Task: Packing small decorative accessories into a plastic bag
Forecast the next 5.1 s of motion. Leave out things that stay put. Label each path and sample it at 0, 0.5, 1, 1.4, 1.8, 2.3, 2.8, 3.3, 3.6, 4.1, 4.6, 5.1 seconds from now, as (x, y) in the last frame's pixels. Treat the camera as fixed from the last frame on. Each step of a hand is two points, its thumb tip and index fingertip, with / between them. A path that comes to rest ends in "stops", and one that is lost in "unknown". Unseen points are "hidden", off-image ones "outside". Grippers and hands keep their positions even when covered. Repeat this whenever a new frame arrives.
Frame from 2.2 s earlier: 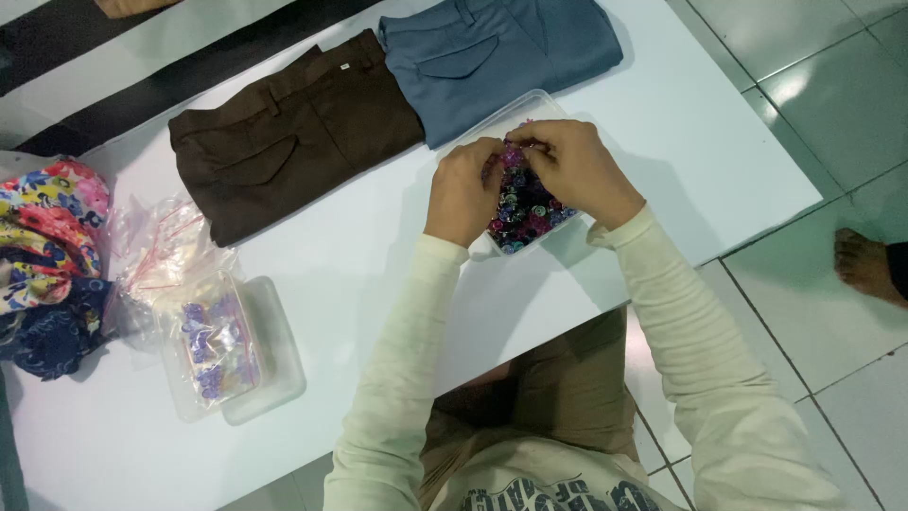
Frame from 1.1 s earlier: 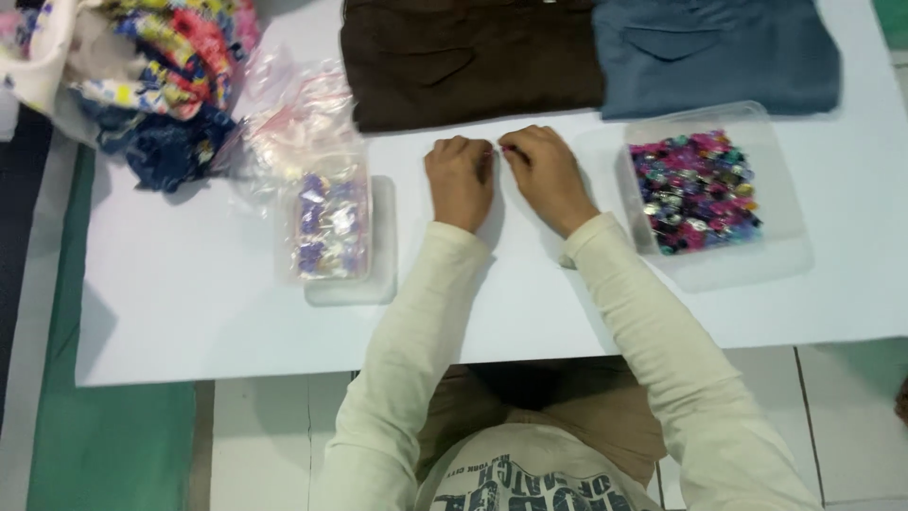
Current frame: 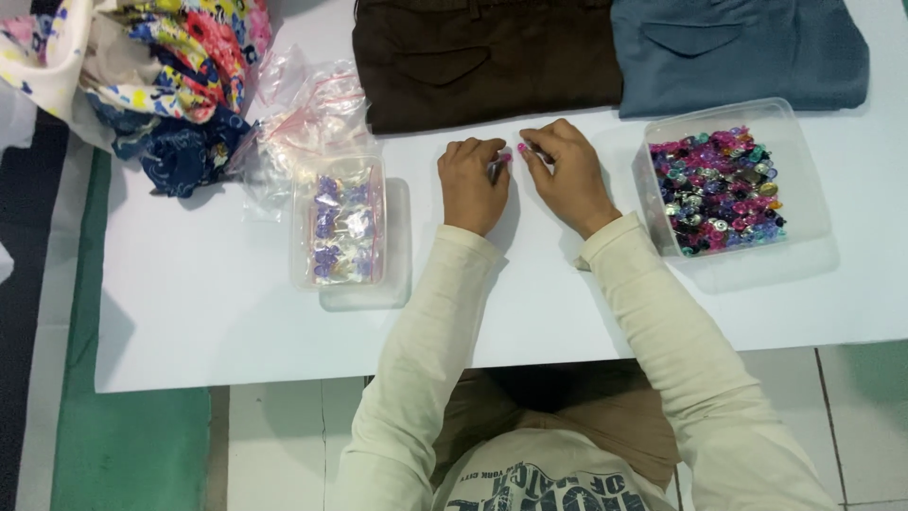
left hand: (504, 167)/(504, 150) (505, 162)/(502, 146) (627, 209)/(637, 186) (706, 197)/(710, 198) (704, 188)/(727, 160) (683, 218)/(694, 196) (682, 193)/(698, 166) (674, 197)/(689, 174) (670, 184)/(674, 169) (729, 146)/(727, 148) (684, 158)/(693, 147) (665, 175)/(684, 165)
right hand: (524, 150)/(520, 136) (527, 159)/(528, 139) (727, 206)/(716, 189) (781, 207)/(761, 207) (776, 191)/(756, 187) (791, 188)/(751, 141) (747, 198)/(712, 183) (774, 179)/(763, 168) (730, 160)/(707, 161) (762, 148)/(747, 153) (768, 183)/(747, 166) (760, 166)/(750, 153)

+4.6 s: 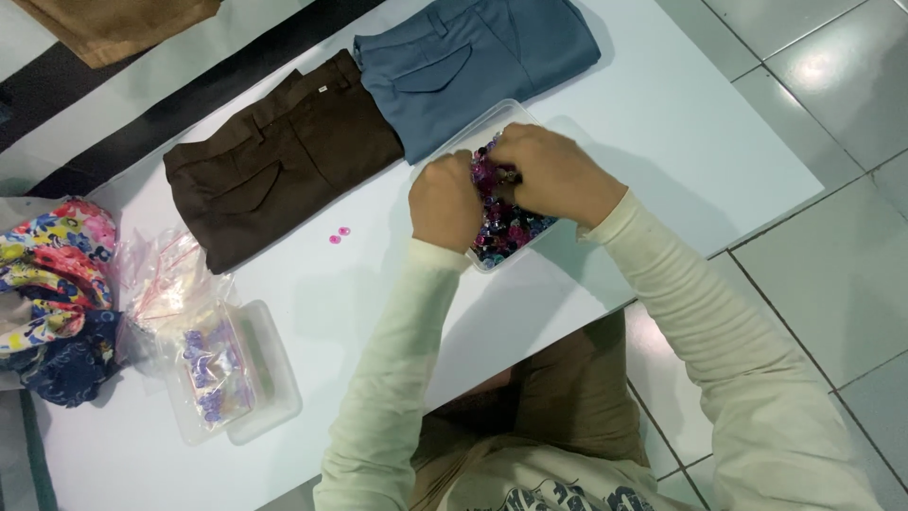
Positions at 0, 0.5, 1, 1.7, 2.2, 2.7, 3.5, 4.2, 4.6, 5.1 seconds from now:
left hand: (462, 183)/(464, 170) (456, 203)/(468, 187) (465, 197)/(476, 193) (458, 185)/(473, 169) (328, 263)/(322, 255) (330, 263)/(334, 260) (335, 268)/(330, 259) (323, 263)/(319, 253) (325, 262)/(318, 252) (361, 273)/(354, 255)
right hand: (519, 181)/(498, 174) (510, 168)/(499, 160) (528, 184)/(521, 189) (480, 184)/(462, 175) (350, 266)/(337, 262) (342, 261)/(337, 253) (340, 255)/(332, 250) (338, 251)/(331, 242) (341, 254)/(332, 241) (413, 317)/(392, 297)

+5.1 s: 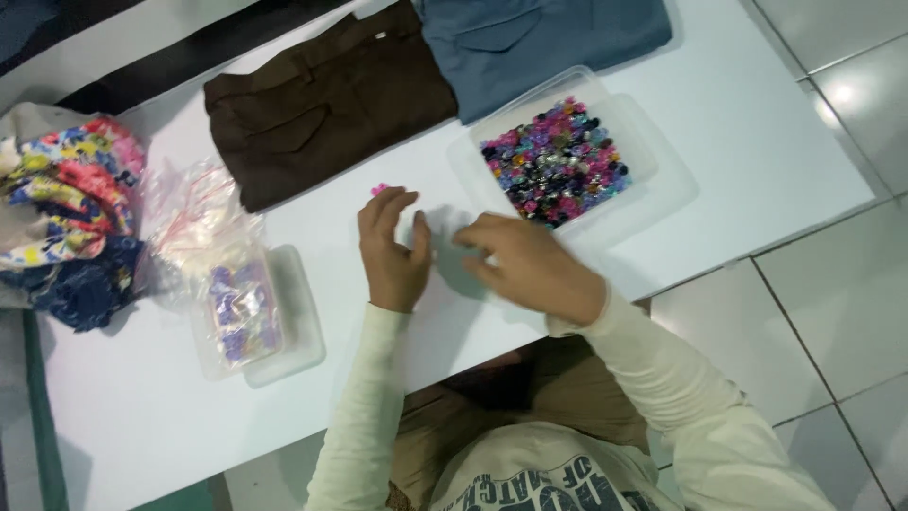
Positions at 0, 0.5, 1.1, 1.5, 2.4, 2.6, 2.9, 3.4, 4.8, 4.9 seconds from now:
left hand: (417, 216)/(415, 196) (598, 167)/(611, 168) (539, 175)/(541, 163) (514, 154)/(517, 157) (499, 158)/(511, 149) (508, 148)/(519, 136) (520, 145)/(528, 137) (514, 148)/(526, 148) (377, 218)/(379, 211) (379, 219)/(380, 211)
right hand: (473, 263)/(452, 242) (651, 165)/(624, 149) (587, 148)/(559, 129) (589, 156)/(570, 142) (554, 133)/(559, 143) (568, 134)/(545, 110) (568, 135)/(553, 124) (570, 141)/(546, 138) (395, 210)/(391, 204) (391, 209)/(387, 203)

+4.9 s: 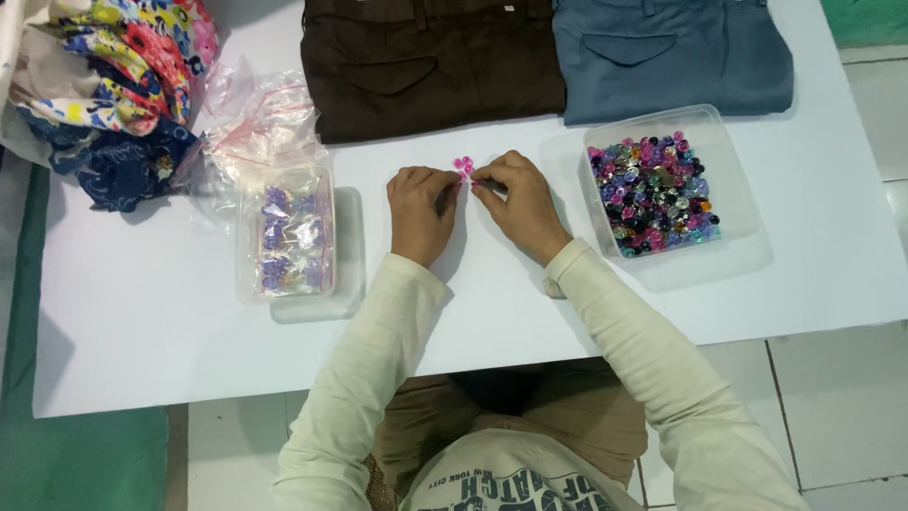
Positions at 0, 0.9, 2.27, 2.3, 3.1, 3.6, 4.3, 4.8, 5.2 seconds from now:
left hand: (454, 191)/(459, 183) (457, 190)/(460, 180) (638, 247)/(650, 233) (649, 238)/(660, 228) (632, 176)/(650, 166) (649, 175)/(658, 174) (601, 181)/(606, 184) (644, 170)/(656, 155) (676, 166)/(684, 150)
right hand: (476, 185)/(474, 178) (475, 183)/(473, 175) (574, 346)/(581, 307) (574, 344)/(582, 308) (579, 347)/(581, 303) (579, 347)/(580, 306) (664, 180)/(644, 160) (696, 160)/(676, 154) (705, 153)/(681, 136)

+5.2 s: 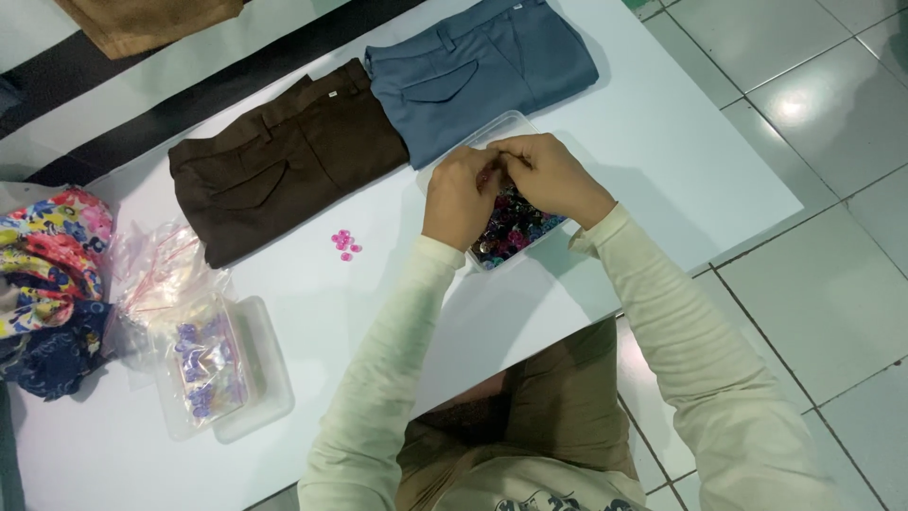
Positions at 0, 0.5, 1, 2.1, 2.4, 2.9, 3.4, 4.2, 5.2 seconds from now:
pink button: hidden hidden hidden hidden hidden hidden (371, 273) (353, 263) (353, 261)
left hand: (496, 174)/(497, 158) (475, 181)/(475, 172) (473, 175)/(479, 169) (462, 199)/(469, 199) (467, 196)/(473, 198) (457, 202)/(460, 187) (350, 282)/(347, 276) (343, 276)/(336, 273) (326, 270)/(317, 253)
right hand: (505, 157)/(485, 149) (517, 164)/(492, 149) (516, 153)/(510, 167) (518, 184)/(504, 187) (508, 191)/(498, 195) (484, 177)/(470, 162) (368, 279)/(355, 274) (351, 269)/(345, 260) (356, 241)/(344, 233)

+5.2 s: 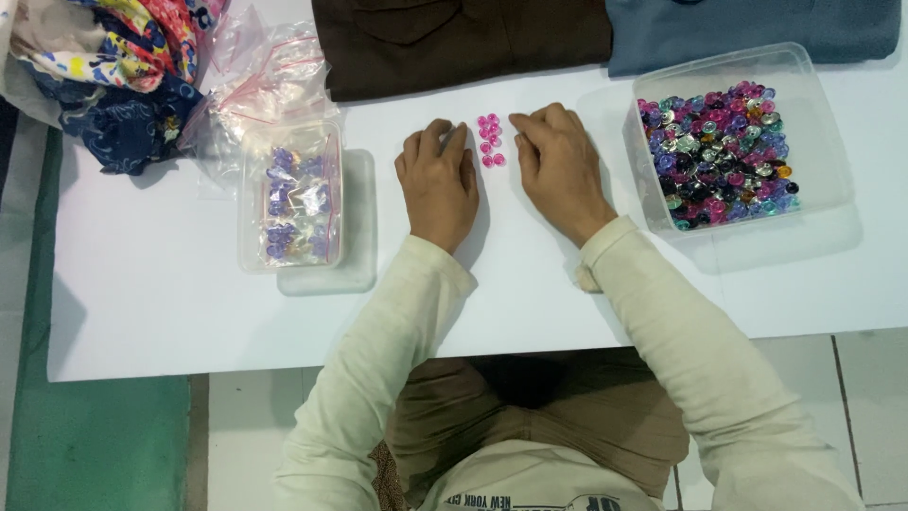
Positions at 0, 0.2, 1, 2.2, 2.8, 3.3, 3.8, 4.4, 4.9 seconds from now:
small clear plastic bag: hidden hidden hidden (239, 44) (462, 36) (447, 62) (443, 47) (470, 65) (459, 64)
left hand: (464, 156)/(464, 131) (461, 147)/(470, 124) (442, 149)/(433, 131) (225, 54)/(232, 48) (437, 61)/(438, 65) (475, 96)/(475, 89) (467, 89)/(466, 94) (464, 90)/(462, 97) (449, 102)/(446, 78)
right hand: (523, 134)/(512, 119) (517, 126)/(506, 106) (508, 134)/(507, 119) (519, 140)/(510, 131) (509, 114)/(507, 100) (474, 76)/(470, 63) (461, 78)/(460, 55) (476, 73)/(470, 103) (479, 96)/(473, 101)

